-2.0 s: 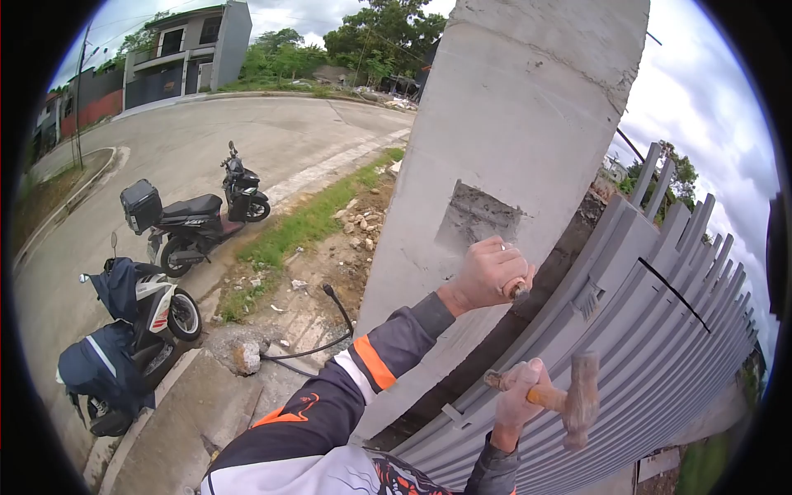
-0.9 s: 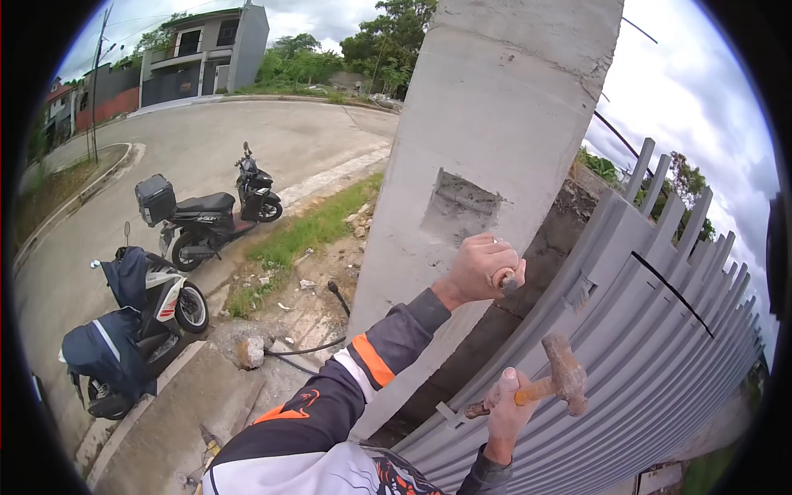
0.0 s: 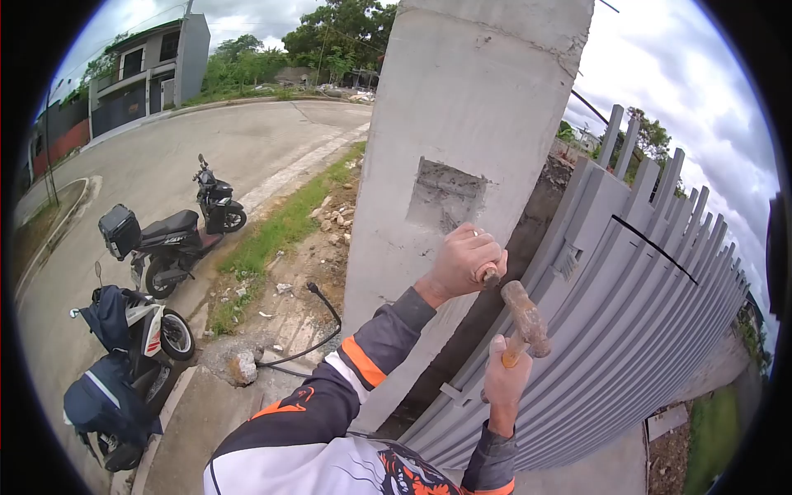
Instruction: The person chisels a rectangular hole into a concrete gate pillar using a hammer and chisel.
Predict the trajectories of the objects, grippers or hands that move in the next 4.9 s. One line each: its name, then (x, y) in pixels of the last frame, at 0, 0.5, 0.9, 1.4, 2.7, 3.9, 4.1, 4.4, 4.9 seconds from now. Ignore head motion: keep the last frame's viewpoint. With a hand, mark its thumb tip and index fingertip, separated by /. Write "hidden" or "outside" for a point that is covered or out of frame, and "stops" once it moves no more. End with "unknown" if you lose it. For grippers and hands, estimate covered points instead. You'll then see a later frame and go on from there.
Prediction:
ball-peen hammer with orange handle: (517, 344) (591, 413) (606, 374) (647, 387) (574, 324) (636, 156) (620, 146) (611, 153) (618, 153)
steel chisel with orange grip: (488, 275) (498, 252) (515, 226) (527, 226) (486, 207) (464, 202) (430, 184) (396, 207) (364, 175)
left hand: (503, 256)/(486, 267) (515, 229)/(496, 242) (524, 209)/(509, 222) (532, 208)/(523, 219) (504, 195)/(492, 215) (482, 186)/(473, 208) (453, 164)/(445, 187) (418, 177)/(411, 205) (399, 155)/(389, 173)
right hand: (500, 336)/(494, 361) (560, 365)/(542, 393) (568, 328)/(548, 356) (604, 319)/(580, 352) (550, 321)/(550, 344) (629, 158)/(620, 173) (615, 150)/(610, 156) (604, 157)/(604, 161) (609, 160)/(607, 164)

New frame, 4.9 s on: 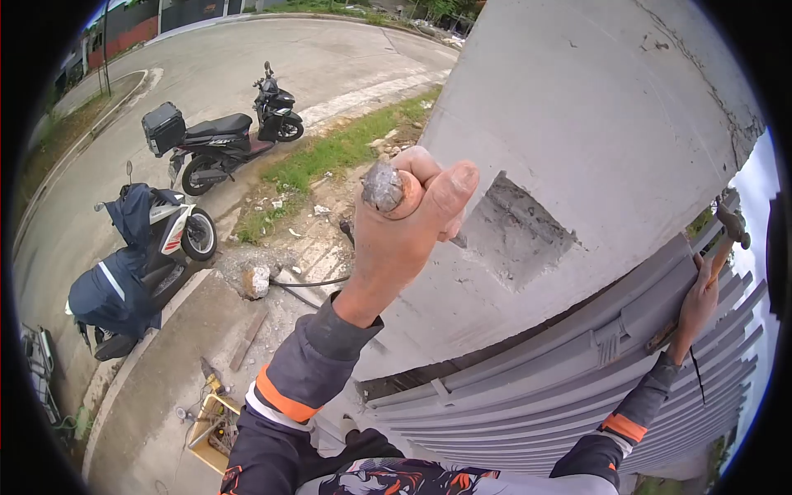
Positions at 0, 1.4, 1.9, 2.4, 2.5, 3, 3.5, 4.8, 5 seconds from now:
ball-peen hammer with orange handle: (719, 257) (724, 275) outside hidden (592, 347) (651, 304) (627, 409) (671, 322) hidden
steel chisel with orange grip: (396, 194) (491, 191) (484, 203) (523, 216) (521, 222) (519, 217) (483, 212) (532, 212) (537, 212)
left hand: (466, 177)/(441, 202) (526, 226)/(505, 212) (517, 230)/(512, 213) (537, 242)/(541, 208) (540, 238)/(543, 204) (520, 237)/(528, 210) (503, 246)/(503, 228) (543, 239)/(533, 211) (542, 239)/(533, 212)
right hand: (708, 261)/(702, 257) (720, 275)/(706, 283) outside unknown

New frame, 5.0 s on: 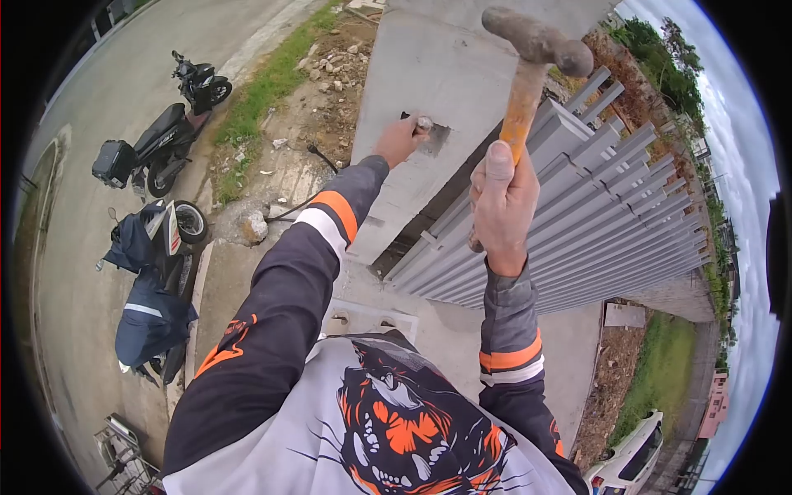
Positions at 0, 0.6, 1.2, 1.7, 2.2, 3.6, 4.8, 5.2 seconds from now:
ball-peen hammer with orange handle: (519, 115) (451, 171) (474, 193) (464, 237) (447, 159) (601, 202) (480, 259) (548, 219)
steel chisel with orange grip: (423, 125) (418, 128) (416, 125) (420, 124) (420, 126) (429, 127) (437, 133) (448, 137)
left hand: (428, 137)/(422, 125) (425, 138)/(420, 122) (426, 136)/(419, 124) (427, 139)/(418, 127) (428, 140)/(419, 128) (434, 141)/(426, 127) (441, 145)/(438, 130) (449, 151)/(445, 135)
right hand: (485, 147)/(480, 167) (450, 181)/(461, 190) (467, 214)/(473, 228) (461, 259)/(456, 273) (446, 182)/(455, 190) (541, 217)/(511, 213) (475, 272)/(461, 283) (518, 216)/(508, 214)

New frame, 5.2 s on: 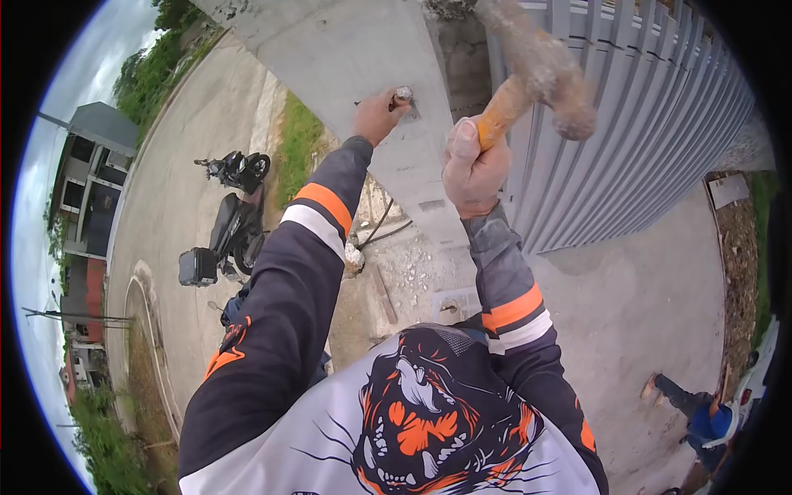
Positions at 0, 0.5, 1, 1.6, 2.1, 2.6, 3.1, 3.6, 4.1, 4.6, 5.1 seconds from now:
ball-peen hammer with orange handle: (505, 108) (450, 122) (435, 133) (463, 145) (501, 220) (474, 204) (397, 125) (412, 119) (392, 124) (409, 131) (519, 258)
steel chisel with orange grip: (401, 97) (398, 96) (393, 97) (394, 102) (409, 153) (356, 118) (376, 102) (376, 101) (375, 103) (371, 109) (339, 135)
left hand: (411, 108)/(398, 97) (405, 107)/(396, 97) (406, 102)/(394, 93) (404, 115)/(396, 102) (403, 148)/(408, 135) (378, 111)/(364, 107) (387, 108)/(374, 99) (387, 106)/(374, 96) (387, 107)/(374, 98) (385, 112)/(374, 105) (360, 130)/(350, 124)
right hand: (457, 128)/(459, 133) (447, 132)/(448, 143) (439, 132)/(450, 146) (459, 167)/(470, 177) (496, 240)/(497, 253) (472, 230)/(478, 234) (368, 158)/(386, 154) (382, 132)/(399, 127) (394, 138)/(413, 137) (417, 153)/(436, 151) (514, 274)/(516, 288)

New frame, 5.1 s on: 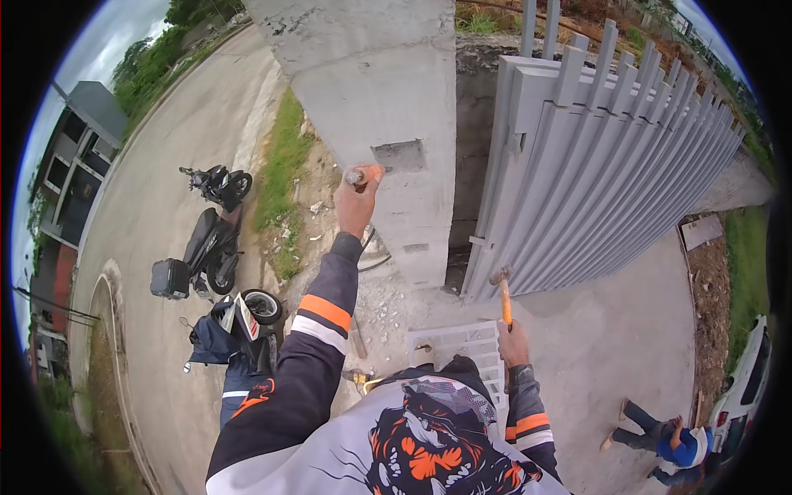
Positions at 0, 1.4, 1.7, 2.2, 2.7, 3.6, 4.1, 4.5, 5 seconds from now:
ball-peen hammer with orange handle: (506, 306) (438, 169) (409, 180) (435, 193) (512, 301) (482, 214) (437, 194) (441, 191) (506, 256)
steel chisel with orange grip: (356, 178) (379, 160) (373, 161) (376, 169) (417, 205) (416, 157) (407, 150) (409, 152) (423, 184)
left hand: (378, 177)/(368, 169) (393, 161)/(377, 158) (392, 162)/(376, 158) (390, 171)/(380, 162) (418, 196)/(416, 188) (415, 158)/(407, 151) (412, 159)/(408, 149) (404, 156)/(400, 146) (423, 180)/(416, 176)
right hand: (501, 320)/(502, 332) (428, 219)/(440, 221) (420, 194)/(435, 191) (445, 214)/(461, 214) (515, 318)/(523, 329) (469, 231)/(480, 227) (449, 220)/(469, 221) (445, 204)/(461, 215) (504, 275)/(512, 290)

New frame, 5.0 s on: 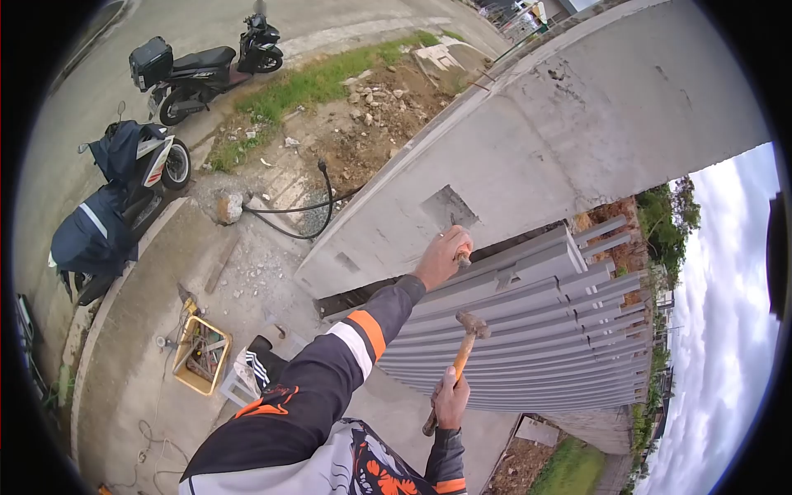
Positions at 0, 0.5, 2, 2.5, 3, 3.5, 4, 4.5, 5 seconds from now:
ball-peen hammer with orange handle: (463, 355) (575, 409) (512, 285) (550, 307) (580, 326) (485, 335) (471, 342) (491, 287) (487, 310)
steel chisel with orange grip: (463, 256) (469, 238) (477, 234) (479, 230) (479, 233) (467, 264) (482, 233) (480, 232) (467, 242)
left hand: (464, 253)/(467, 247) (467, 238)/(473, 230) (475, 231)/(478, 227) (475, 224)/(479, 219) (473, 230)/(478, 223) (463, 261)/(464, 257) (477, 227)/(479, 225) (479, 226)/(481, 223) (468, 238)/(470, 235)
right hand: (452, 367)/(445, 380) (552, 403)/(527, 375) (499, 301)/(488, 312) (530, 317)/(511, 331) (554, 326)/(531, 335) (470, 340)/(459, 354) (461, 355)/(452, 366) (479, 300)/(473, 313) (470, 319)/(456, 331)

